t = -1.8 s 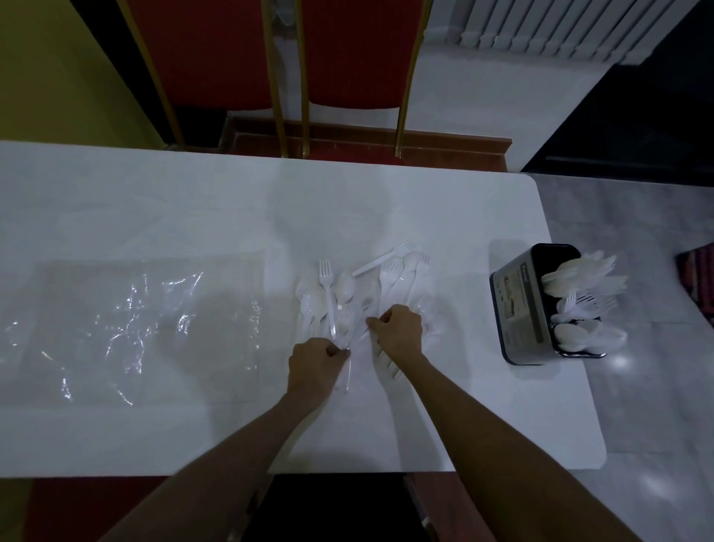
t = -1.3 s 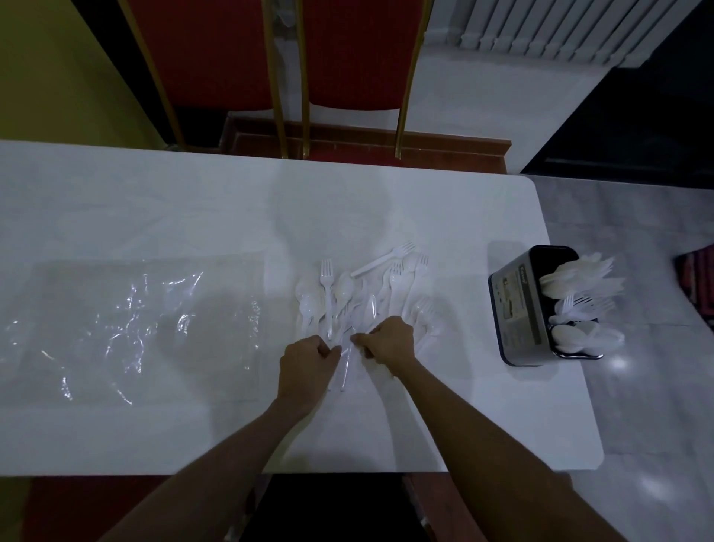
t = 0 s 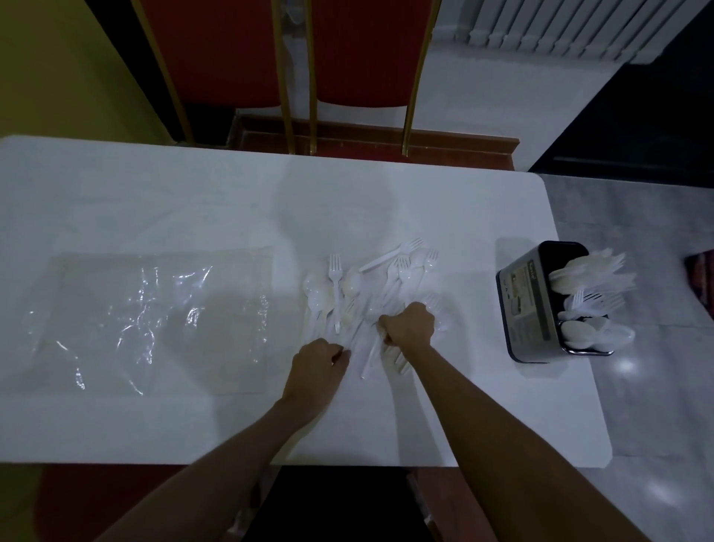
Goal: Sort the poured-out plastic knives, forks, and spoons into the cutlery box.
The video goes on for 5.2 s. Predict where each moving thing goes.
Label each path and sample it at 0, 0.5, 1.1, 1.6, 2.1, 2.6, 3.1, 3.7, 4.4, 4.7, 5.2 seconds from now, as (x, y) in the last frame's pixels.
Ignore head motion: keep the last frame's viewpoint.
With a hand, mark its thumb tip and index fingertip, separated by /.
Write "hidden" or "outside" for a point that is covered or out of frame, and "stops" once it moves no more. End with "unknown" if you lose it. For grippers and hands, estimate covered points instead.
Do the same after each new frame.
bunch of white plastic knives: (393, 300) (400, 304) (393, 294) (404, 301) (486, 250) outside (625, 256) (626, 256) (643, 247) (630, 256) (626, 263)
white plastic knife: hidden hidden hidden (346, 326) (396, 243) (562, 228) (573, 255) (582, 263) hidden hidden hidden
left hand: (344, 349)/(331, 371) (314, 334)/(304, 338) (317, 324)/(308, 331) (352, 344)/(343, 342) (398, 267)/(396, 266) (568, 248)/(558, 253) (559, 265)/(561, 266) (566, 262)/(569, 262) (585, 261)/(572, 264) (582, 262)/(566, 267) (568, 264)/(562, 270)
right hand: (385, 321)/(394, 328) (383, 322)/(396, 331) (376, 313)/(389, 319) (391, 319)/(404, 324) (467, 262)/(471, 267) outside (608, 272)/(623, 271) (610, 272)/(619, 269) (631, 249)/(639, 249) (615, 264)/(624, 265) (632, 239)/(630, 234)

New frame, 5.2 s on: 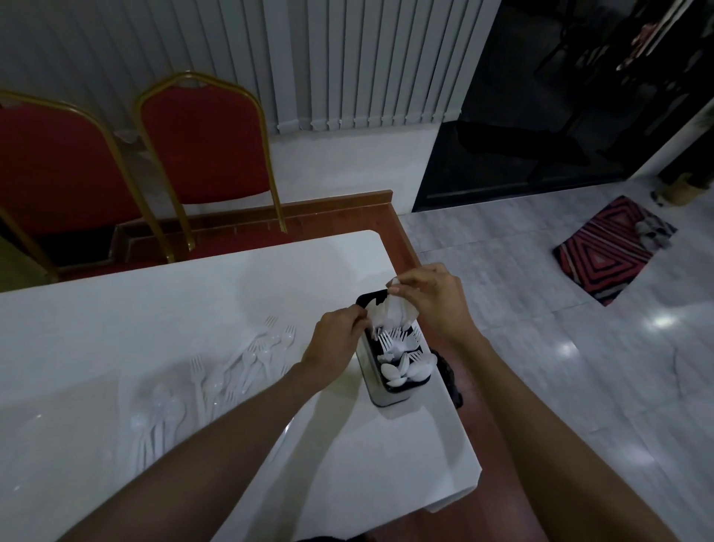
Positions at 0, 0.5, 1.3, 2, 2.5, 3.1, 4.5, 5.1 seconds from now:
left hand: (364, 317)/(364, 322) (363, 319)/(367, 318) (354, 333)/(360, 330) (170, 442)/(171, 434) (153, 476)/(117, 478) (157, 454)/(153, 456) (210, 444)/(201, 446) (208, 412)/(202, 419)
right hand: (391, 287)/(391, 284) (390, 281)/(392, 276) (391, 308)/(391, 307) (249, 427)/(249, 423) (185, 455)/(231, 413) (244, 407)/(265, 402) (257, 401)/(259, 413) (252, 406)/(262, 411)

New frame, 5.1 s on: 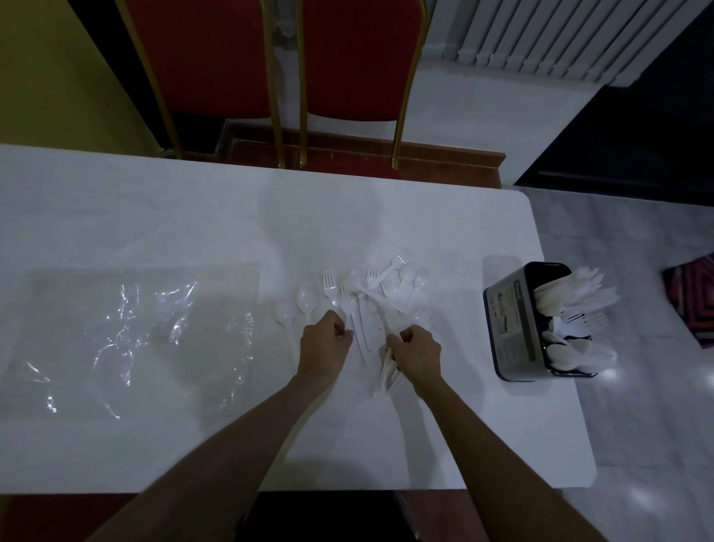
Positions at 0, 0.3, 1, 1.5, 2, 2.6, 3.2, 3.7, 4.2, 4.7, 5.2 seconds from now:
bunch of white plastic forks: (402, 322) (417, 302) (399, 268) (424, 271) (412, 290) (410, 290) (410, 296) (456, 276) (647, 280) (608, 316) (595, 314)
small bunch of white plastic forks: hidden hidden hidden (338, 300) (342, 299) (347, 299) (346, 298) (397, 270) (529, 278) (542, 281) (568, 311)
left hand: (348, 330)/(342, 335) (331, 320)/(328, 324) (346, 313)/(336, 325) (352, 318)/(343, 324) (361, 305)/(346, 315) (355, 316)/(352, 325) (351, 306)/(346, 314) (404, 286)/(406, 281) (541, 299)/(539, 297) (552, 289)/(542, 300) (568, 323)/(561, 332)
right hand: (388, 338)/(394, 346) (411, 306)/(421, 308) (382, 264)/(394, 276) (417, 278)/(424, 281) (402, 295)/(410, 302) (406, 289)/(400, 299) (403, 298)/(402, 311) (434, 290)/(439, 297) (621, 287)/(607, 299) (581, 331)/(599, 335) (572, 337)/(583, 334)

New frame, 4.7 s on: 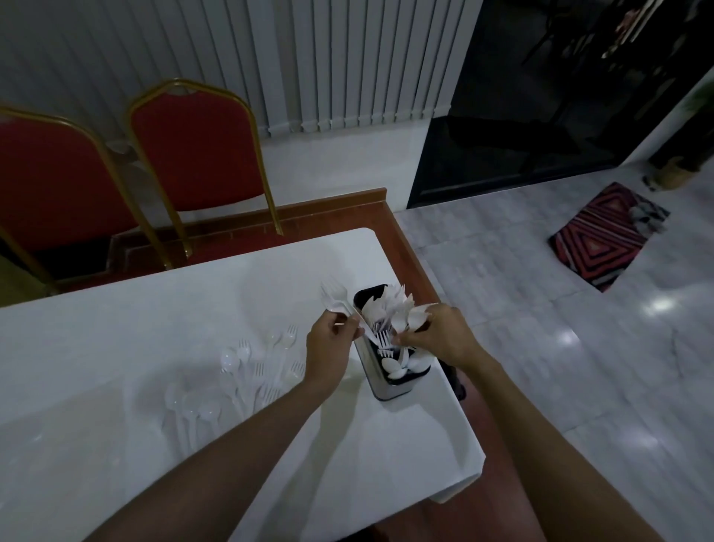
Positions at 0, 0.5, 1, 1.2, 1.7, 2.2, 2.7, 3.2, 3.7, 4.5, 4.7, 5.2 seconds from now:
small bunch of white plastic forks: (347, 311) (374, 329) (383, 337) (383, 340) hidden hidden hidden hidden hidden hidden hidden hidden
bunch of white plastic forks: hidden hidden hidden hidden hidden (287, 398) (291, 388) (288, 376) (288, 349) (267, 398) (267, 398) (271, 384)
bunch of white plastic forks and a spoon: hidden hidden hidden hidden hidden hidden (229, 400) (224, 372) (226, 374) (245, 355) (241, 363) (208, 380)
left hand: (355, 315)/(354, 326) (379, 338)/(372, 349) (379, 345)/(378, 340) (377, 347)/(370, 335) (301, 364)/(304, 349) (249, 414)/(243, 419) (242, 424)/(237, 433) (233, 379)/(222, 382) (232, 379)/(227, 392) (254, 370)/(242, 374) (249, 373)/(239, 378) (219, 379)/(217, 377)
right hand: (393, 340)/(408, 338) (389, 348)/(401, 341) (403, 322)/(406, 313) (406, 331)/(405, 327) (355, 322)/(350, 313) (289, 409)/(297, 417) (287, 397)/(294, 407) (279, 380)/(290, 394) (276, 353)/(286, 361) (242, 405)/(261, 404) (248, 409)/(261, 412) (260, 403)/(265, 399)

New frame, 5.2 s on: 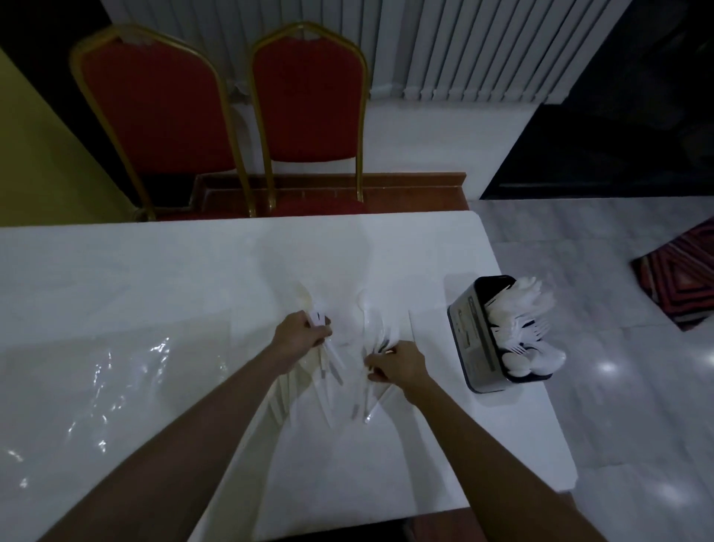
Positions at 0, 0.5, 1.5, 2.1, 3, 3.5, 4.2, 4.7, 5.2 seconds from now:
bunch of white plastic forks: (379, 349) (489, 301) (566, 309) (542, 319) hidden hidden hidden hidden hidden
bunch of white plastic forks and a spoon: (320, 331) (412, 290) (446, 294) (422, 314) (375, 347) (345, 371) (315, 361) (318, 342) (466, 270)
white plastic fork and spoon: hidden hidden hidden hidden hidden hidden (377, 364) (390, 335) (580, 293)
left hand: (332, 333)/(327, 330) (424, 304)/(413, 303) (459, 312)/(453, 312) (432, 338)/(428, 335) (387, 364)/(383, 363) (360, 373)/(345, 379) (327, 361)/(321, 366) (325, 347)/(318, 349) (481, 290)/(485, 284)
right hand: (368, 365)/(372, 362) (463, 310)/(466, 309) (549, 319)/(577, 335) (524, 337)/(553, 336) (423, 346)/(424, 352) (393, 373)/(396, 373) (377, 381)/(383, 387) (381, 352)/(388, 359) (565, 302)/(581, 315)

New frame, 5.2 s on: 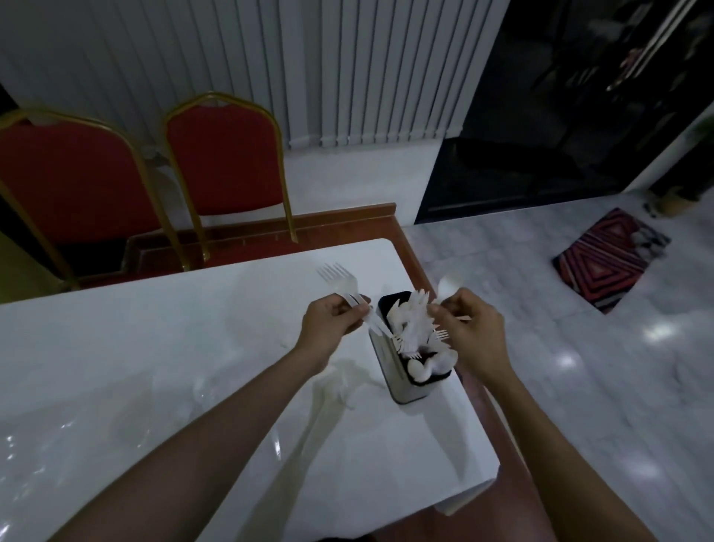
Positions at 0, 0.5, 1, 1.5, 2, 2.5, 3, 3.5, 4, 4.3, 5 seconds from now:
bunch of white plastic forks and a spoon: (350, 294) (385, 304) (388, 320) (386, 315) (397, 327) hidden hidden hidden hidden hidden hidden
white plastic fork and spoon: (440, 298) (430, 330) (429, 330) (429, 335) hidden hidden hidden hidden hidden hidden hidden
bunch of white plastic spoons: hidden hidden hidden hidden hidden hidden hidden (311, 416) (299, 373) (291, 343) (276, 405)
left hand: (366, 309)/(369, 303) (397, 314)/(391, 328) (403, 324)/(396, 334) (404, 323)/(396, 337) (400, 338)/(395, 340) (382, 351)/(386, 325) (258, 386)/(262, 372) (207, 438)/(185, 453) (192, 432)/(195, 429) (212, 420)/(202, 435) (198, 435)/(188, 435)
right hand: (431, 308)/(442, 316) (424, 348)/(431, 343) (429, 333)/(433, 333) (430, 337)/(435, 335) (432, 337)/(437, 322) (436, 327)/(425, 314) (341, 356)/(331, 352) (304, 412)/(326, 420) (305, 395)/(314, 394) (288, 363)/(307, 356) (264, 426)/(288, 414)

